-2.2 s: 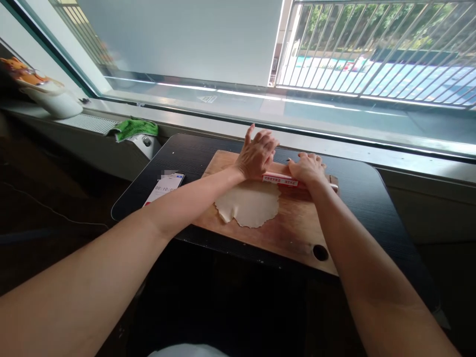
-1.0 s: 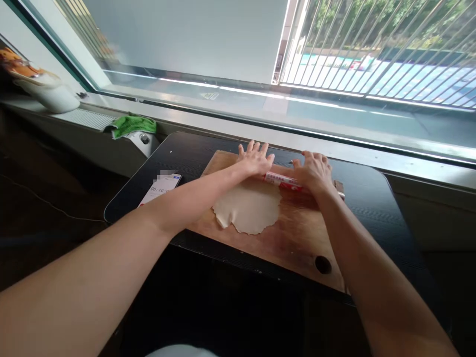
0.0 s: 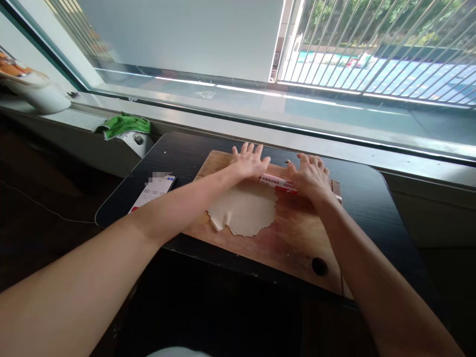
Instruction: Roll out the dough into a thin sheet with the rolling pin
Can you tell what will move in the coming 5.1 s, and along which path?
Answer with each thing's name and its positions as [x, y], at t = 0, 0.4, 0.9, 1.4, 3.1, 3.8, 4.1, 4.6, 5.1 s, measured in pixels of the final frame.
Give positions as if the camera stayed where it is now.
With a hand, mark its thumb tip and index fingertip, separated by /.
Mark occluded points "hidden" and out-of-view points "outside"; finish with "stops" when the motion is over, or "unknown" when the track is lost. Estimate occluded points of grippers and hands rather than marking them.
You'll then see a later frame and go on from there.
wooden rolling pin with red label: [289, 186] [288, 180] [289, 179] [288, 185] hidden [311, 191] [300, 201] [285, 209] [288, 210]
sheet of dough: [242, 208] [242, 208] [242, 208] [242, 208] [240, 200] [253, 204] [249, 213] stops
left hand: [268, 157]/[261, 145] [268, 152]/[260, 143] [271, 147]/[262, 138] [271, 155]/[262, 144] [227, 186]/[228, 180] [232, 198]/[226, 176] [218, 192]/[220, 178] [268, 188]/[269, 170] [267, 176]/[268, 161]

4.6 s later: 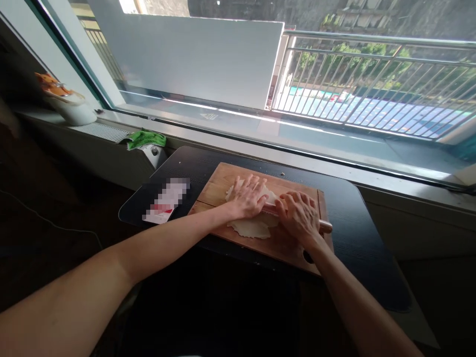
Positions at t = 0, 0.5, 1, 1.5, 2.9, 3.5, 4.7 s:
wooden rolling pin with red label: [281, 211] [283, 212] [283, 211] [284, 206] [284, 206] [286, 197] [283, 199]
left hand: [267, 193]/[268, 179] [267, 184]/[267, 173] [265, 182]/[264, 169] [265, 178]/[263, 167] [267, 177]/[264, 166] [267, 168]/[266, 157] [265, 168]/[264, 157]
right hand: [279, 196]/[281, 195] [281, 191]/[283, 184] [280, 193]/[282, 185] [281, 189]/[282, 182] [279, 188]/[280, 181] [283, 179]/[285, 173] [282, 180]/[286, 175]

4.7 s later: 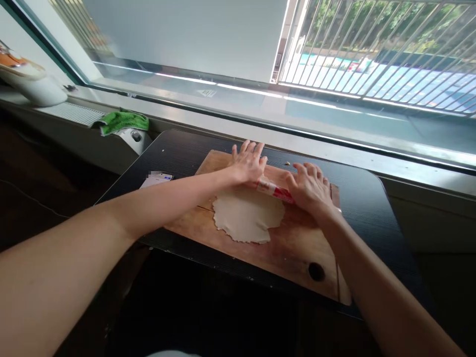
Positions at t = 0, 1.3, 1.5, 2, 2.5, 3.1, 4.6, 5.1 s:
wooden rolling pin with red label: [287, 195] [288, 188] [287, 201] [289, 194] [292, 190] [290, 180] [321, 206] [322, 205]
sheet of dough: [248, 211] [248, 211] [248, 211] [248, 211] [248, 211] [248, 211] [248, 211] [260, 217]
left hand: [265, 157]/[265, 144] [266, 160]/[267, 147] [266, 176]/[270, 162] [266, 167]/[268, 155] [268, 162]/[270, 151] [269, 148]/[269, 137] [233, 180]/[229, 174] [270, 187]/[266, 178]
right hand: [287, 172]/[292, 165] [291, 169]/[296, 166] [290, 183]/[290, 176] [289, 180]/[291, 171] [292, 174]/[292, 166] [298, 161]/[303, 155] [347, 208]/[339, 213] [346, 207]/[337, 213]

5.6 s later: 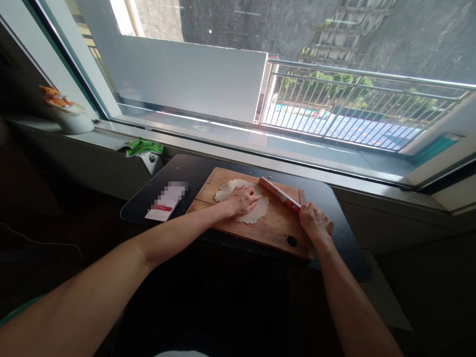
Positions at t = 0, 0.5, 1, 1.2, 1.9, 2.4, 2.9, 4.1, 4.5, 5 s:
wooden rolling pin with red label: [294, 204] [294, 204] [295, 204] [287, 194] [258, 189] [259, 187] [258, 188] [257, 203] [259, 195] [258, 197]
left hand: [254, 200]/[256, 198] [265, 207]/[262, 204] [255, 205]/[257, 198] [232, 179]/[232, 182] [245, 174]/[242, 170] [245, 171]/[242, 168] [246, 183]/[242, 179] [243, 185]/[242, 178] [240, 176]/[238, 171] [241, 177]/[241, 171]
right hand: [307, 201]/[305, 209] [307, 202]/[305, 209] [307, 201]/[305, 209] [298, 191]/[297, 199] [264, 174]/[267, 174] [264, 173]/[267, 172] [263, 174]/[265, 182] [264, 188]/[265, 185] [267, 180]/[270, 180] [268, 182]/[269, 182]

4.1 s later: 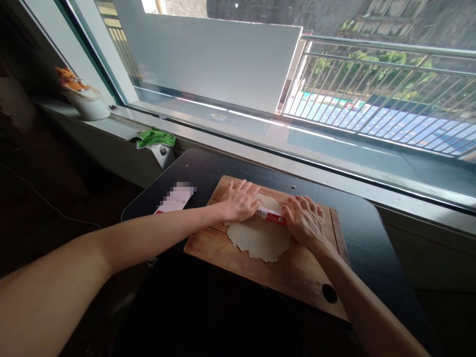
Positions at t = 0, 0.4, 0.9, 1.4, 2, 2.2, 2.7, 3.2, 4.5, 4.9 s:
wooden rolling pin with red label: [277, 217] [280, 207] [277, 209] [278, 208] [277, 210] [278, 202] [277, 201] [277, 199] [289, 200] [315, 214]
left hand: [261, 195]/[260, 184] [259, 182]/[256, 174] [259, 183]/[259, 175] [260, 179]/[260, 170] [258, 182]/[259, 173] [260, 176]/[260, 168] [264, 181]/[264, 172] [264, 171]/[263, 163] [256, 181]/[259, 183] [252, 198]/[253, 195]
right hand: [287, 201]/[288, 196] [292, 191]/[294, 189] [292, 193]/[293, 191] [298, 185]/[305, 179] [292, 195]/[293, 189] [294, 189]/[293, 185] [280, 186]/[282, 187] [281, 180]/[288, 174] [304, 193]/[301, 202] [337, 214]/[328, 219]

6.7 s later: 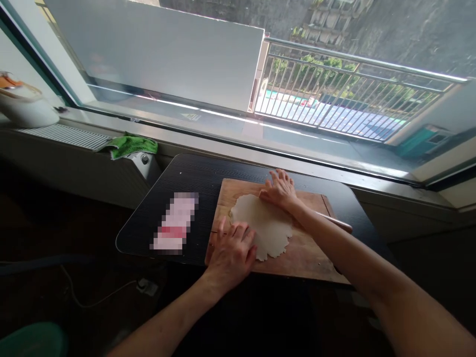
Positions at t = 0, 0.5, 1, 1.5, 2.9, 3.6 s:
wooden rolling pin with red label: [305, 211] [302, 213] [300, 211] [297, 214] [293, 212] [311, 211]
left hand: [253, 244]/[256, 233] [252, 244]/[256, 234] [252, 243]/[255, 233] [252, 244]/[256, 233] [251, 243]/[255, 234] [271, 192]/[265, 187]
right hand: [266, 183]/[268, 175] [260, 184]/[260, 176] [258, 181]/[261, 174] [253, 180]/[252, 174] [250, 177]/[253, 167] [304, 208]/[307, 206]

